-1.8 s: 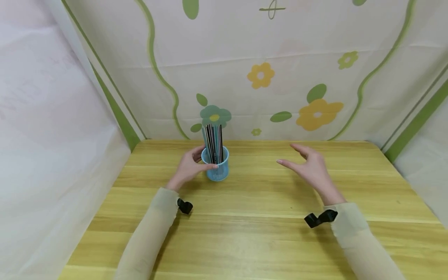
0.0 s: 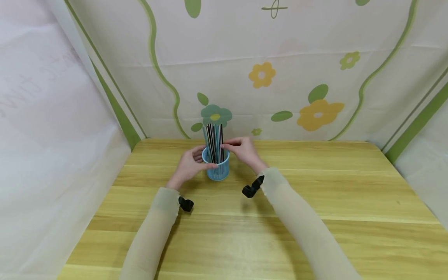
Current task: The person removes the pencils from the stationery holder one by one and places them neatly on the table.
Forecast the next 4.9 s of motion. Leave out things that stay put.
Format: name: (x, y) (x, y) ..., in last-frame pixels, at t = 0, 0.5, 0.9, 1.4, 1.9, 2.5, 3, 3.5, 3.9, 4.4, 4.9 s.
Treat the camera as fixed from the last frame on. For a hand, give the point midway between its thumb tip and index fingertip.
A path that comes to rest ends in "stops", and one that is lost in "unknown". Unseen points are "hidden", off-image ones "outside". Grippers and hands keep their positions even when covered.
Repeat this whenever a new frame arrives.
black pencil: (223, 145) (222, 144) (223, 144) (226, 140) (229, 134) (238, 123) (253, 118) (257, 124) (255, 138) (247, 158) (242, 166)
right hand: (221, 144) (221, 144) (222, 143) (224, 137) (228, 130) (238, 119) (254, 113) (258, 119) (256, 132) (248, 150) (243, 158)

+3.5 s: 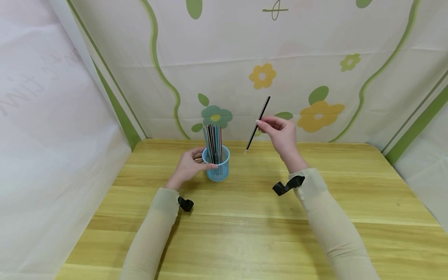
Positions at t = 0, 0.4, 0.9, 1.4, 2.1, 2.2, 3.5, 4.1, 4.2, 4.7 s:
black pencil: (258, 125) (256, 138) (248, 159) (243, 167) (241, 171) stops
right hand: (258, 120) (256, 133) (248, 151) (243, 158) (240, 164) (240, 164) (240, 164) (244, 158) (244, 156) (240, 148)

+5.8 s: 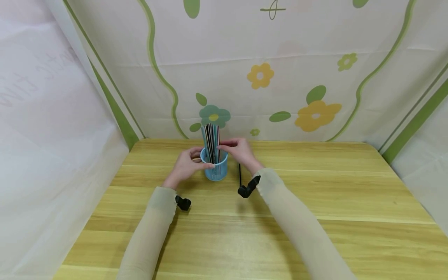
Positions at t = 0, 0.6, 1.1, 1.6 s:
right hand: (218, 144) (218, 145) (220, 141) (224, 133)

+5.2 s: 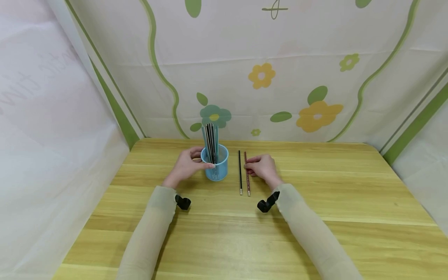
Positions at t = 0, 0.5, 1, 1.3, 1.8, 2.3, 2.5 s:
right hand: (246, 165) (245, 165) (246, 164) (246, 163) (249, 158) (245, 154) (242, 151)

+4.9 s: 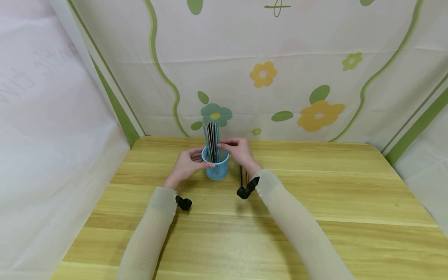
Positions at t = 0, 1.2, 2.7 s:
teal striped pencil: (218, 143) (222, 140) (246, 124)
right hand: (218, 143) (222, 136) (248, 119)

